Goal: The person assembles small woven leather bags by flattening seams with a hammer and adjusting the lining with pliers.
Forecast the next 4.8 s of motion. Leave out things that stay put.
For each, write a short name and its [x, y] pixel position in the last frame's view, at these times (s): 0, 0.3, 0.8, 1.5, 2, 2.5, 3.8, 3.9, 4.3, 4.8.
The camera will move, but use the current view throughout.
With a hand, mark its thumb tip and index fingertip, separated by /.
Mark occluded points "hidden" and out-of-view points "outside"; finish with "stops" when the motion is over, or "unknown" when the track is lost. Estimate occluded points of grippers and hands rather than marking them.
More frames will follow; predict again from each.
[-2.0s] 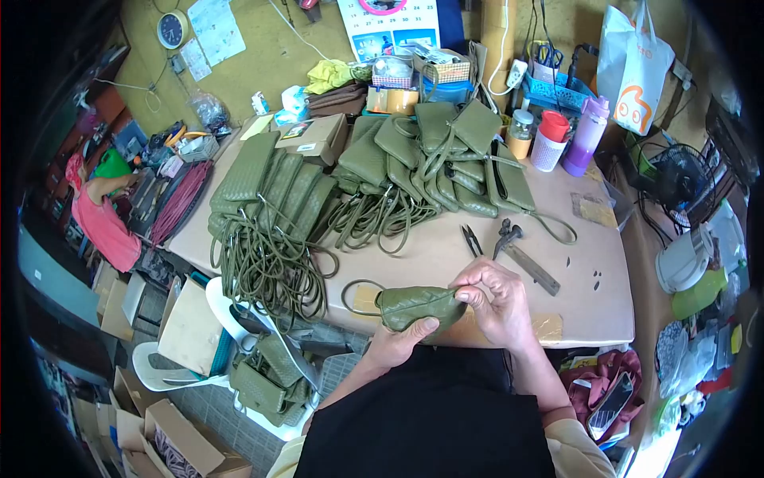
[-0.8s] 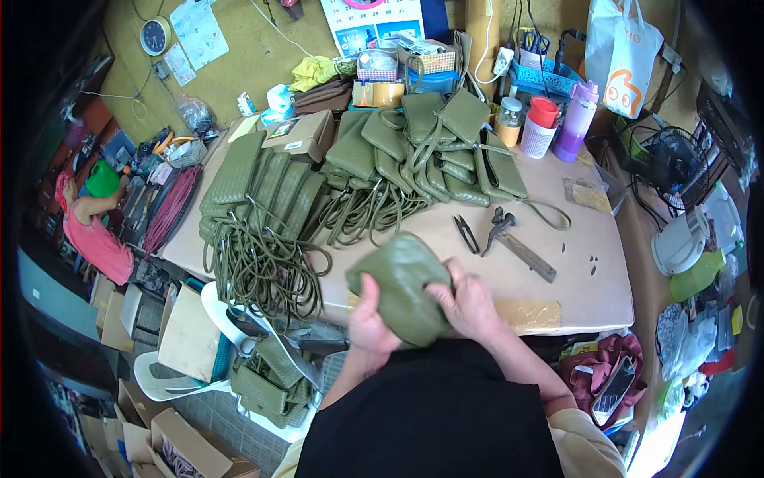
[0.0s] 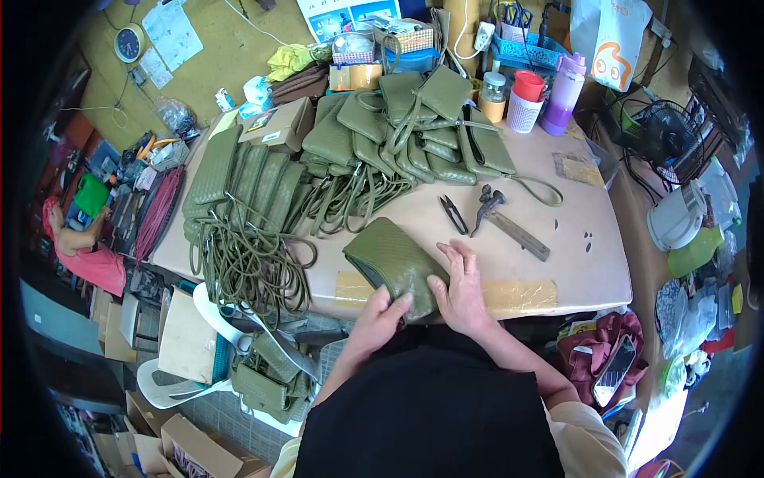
green woven leather zip pouch: [396, 265] [404, 260] [399, 254] [400, 261] [411, 275] [429, 270] [438, 295] [436, 285] [449, 287] [440, 289]
wooden-handled hammer: [512, 229] [512, 229] [512, 229] [512, 229] [512, 229] [512, 229] [512, 229] [512, 229] [520, 197] [413, 215]
left hand: [411, 296]/[411, 282] [404, 279]/[401, 262] [426, 276]/[425, 265] [433, 283]/[422, 284] [391, 306]/[378, 297] [384, 269]/[376, 260] [390, 260]/[386, 261] [391, 258]/[380, 245] [454, 332]/[459, 289] [410, 305]/[410, 285]
right hand: [432, 280]/[444, 247] [440, 283]/[435, 259] [435, 275]/[439, 243] [430, 285]/[430, 254] [489, 238]/[498, 212] [470, 266]/[472, 246] [482, 274]/[485, 281] [487, 269]/[491, 266] [519, 212]/[529, 202] [440, 250]/[416, 225]

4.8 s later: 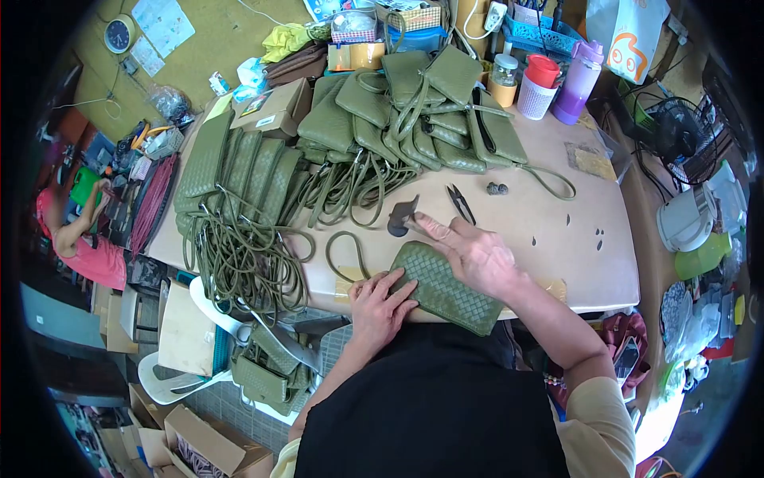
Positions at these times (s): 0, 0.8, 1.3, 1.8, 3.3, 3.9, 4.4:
green woven leather zip pouch: [446, 288] [450, 282] [450, 283] [453, 275] [455, 277] [431, 292] [431, 294]
wooden-handled hammer: [427, 228] [476, 227] [511, 257] [579, 287] [570, 281] [551, 271] [491, 240]
left hand: [415, 304]/[414, 283] [446, 319]/[460, 292] [467, 332]/[479, 295] [468, 315]/[482, 285] [470, 319]/[487, 282] [408, 288]/[413, 253] [427, 295]/[433, 269]
right hand: [448, 248]/[423, 221] [482, 243]/[458, 214] [507, 261]/[489, 231] [553, 287]/[545, 257] [545, 284]/[543, 252] [537, 285]/[534, 250] [495, 247]/[471, 214]

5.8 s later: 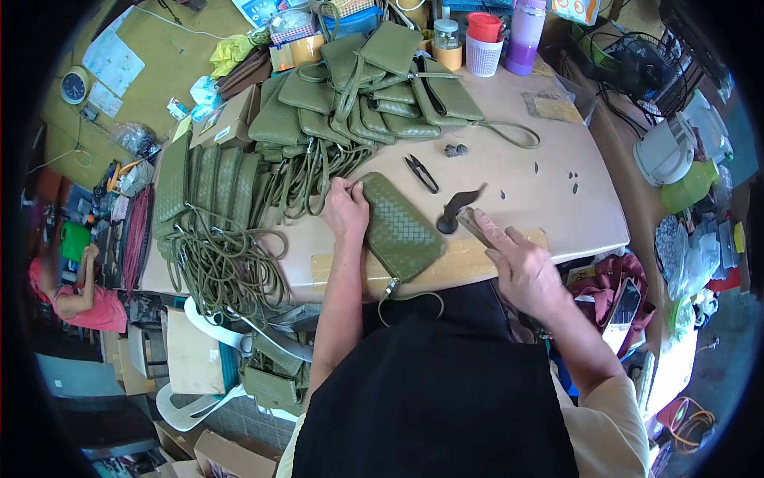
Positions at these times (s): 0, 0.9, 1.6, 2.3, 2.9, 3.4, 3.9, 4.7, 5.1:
green woven leather zip pouch: [398, 227] [384, 224] [417, 223] [399, 244] [397, 243] [398, 243] [398, 244] [423, 264] [421, 237]
wooden-handled hammer: [475, 226] [494, 194] stops
left hand: [359, 184]/[350, 188] [389, 284]/[378, 266] [330, 246]/[320, 239] [361, 248]/[362, 249] [367, 252]/[367, 250] [366, 251]/[366, 252] [368, 254]/[367, 253] [381, 260]/[383, 256] [394, 255]/[389, 244]
right hand: [494, 262]/[476, 226] [423, 276]/[412, 241] [473, 212]/[480, 197] [431, 227]/[430, 198] [390, 243]/[391, 237] [377, 246]/[381, 237] [376, 252]/[382, 243] [453, 252]/[465, 233] [418, 247]/[424, 224]

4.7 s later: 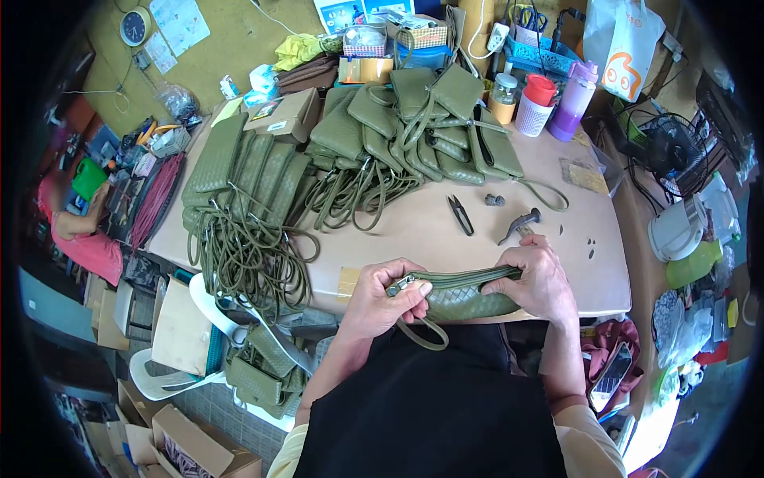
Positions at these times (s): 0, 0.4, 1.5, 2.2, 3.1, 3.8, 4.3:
green woven leather zip pouch: [461, 295] [464, 271] [471, 311] [456, 272] [465, 284] [443, 265] [445, 267]
left hand: [427, 284]/[428, 281] [437, 283]/[433, 271] [436, 292]/[437, 281] [441, 270]/[432, 259] [439, 276]/[434, 269] [439, 293]/[432, 288] [436, 289]/[428, 288]
right hand: [487, 289]/[500, 275] [462, 279]/[468, 261] [461, 284]/[445, 280] [476, 269]/[479, 265] [452, 264]/[452, 264] [458, 291]/[461, 287] [482, 293]/[484, 286]

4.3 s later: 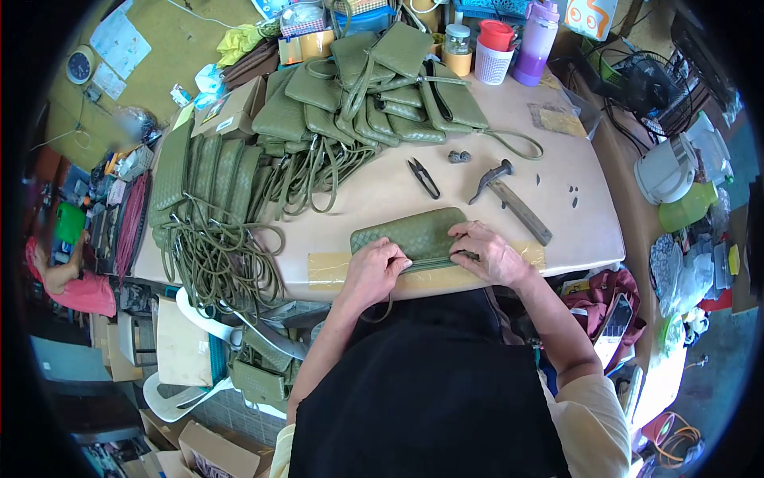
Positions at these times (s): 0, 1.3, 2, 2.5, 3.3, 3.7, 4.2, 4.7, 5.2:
small dark grey lump: [458, 157] [458, 157] [428, 242] hidden hidden hidden [405, 254] [417, 247] hidden
left hand: [406, 262]/[398, 262] [403, 258]/[399, 260] [397, 260]/[385, 254] [396, 260]/[386, 256] [378, 284]/[374, 270] [376, 269]/[371, 261] [293, 332]/[291, 317] [371, 269]/[365, 258] [367, 264]/[365, 259]
right hand: [456, 260]/[457, 252] [444, 228]/[443, 225] [429, 251]/[418, 240] [455, 247]/[452, 243] [425, 265]/[413, 259] [396, 266]/[397, 262] [399, 265]/[398, 254] [409, 255]/[409, 247] [410, 241]/[407, 237]

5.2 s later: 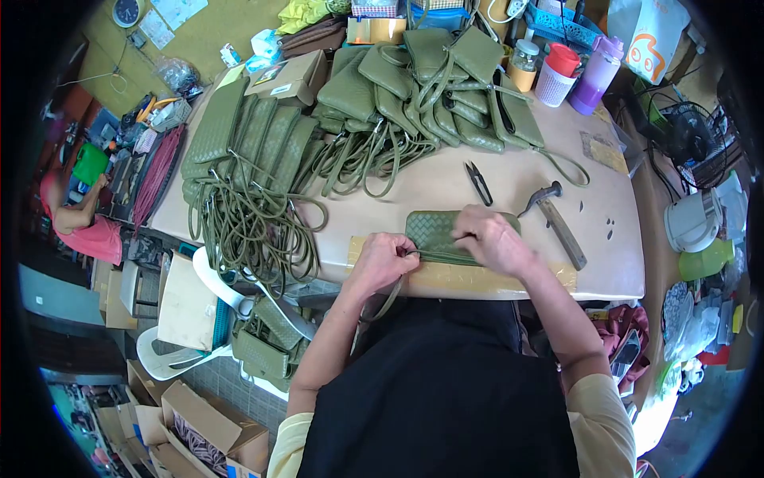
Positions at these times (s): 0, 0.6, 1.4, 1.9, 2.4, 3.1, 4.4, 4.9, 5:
green woven leather zip pouch: [451, 237] [467, 238] [469, 237] [454, 238] [464, 237] [456, 239] [472, 241] [470, 236] [467, 235]
left hand: [413, 257]/[410, 252] [412, 263]/[408, 257] [409, 266]/[402, 258] [413, 259]/[409, 256] [418, 263]/[412, 258] [422, 255]/[408, 254] [478, 266]/[472, 257] [476, 258]/[468, 255] [474, 261]/[466, 256]
right hand: [462, 242]/[461, 238] [419, 257]/[416, 251] [411, 253]/[408, 247] [439, 242]/[442, 236] [443, 260]/[445, 254] [482, 253]/[485, 249] [511, 261]/[514, 252] [538, 261]/[541, 257] [514, 274]/[516, 270]

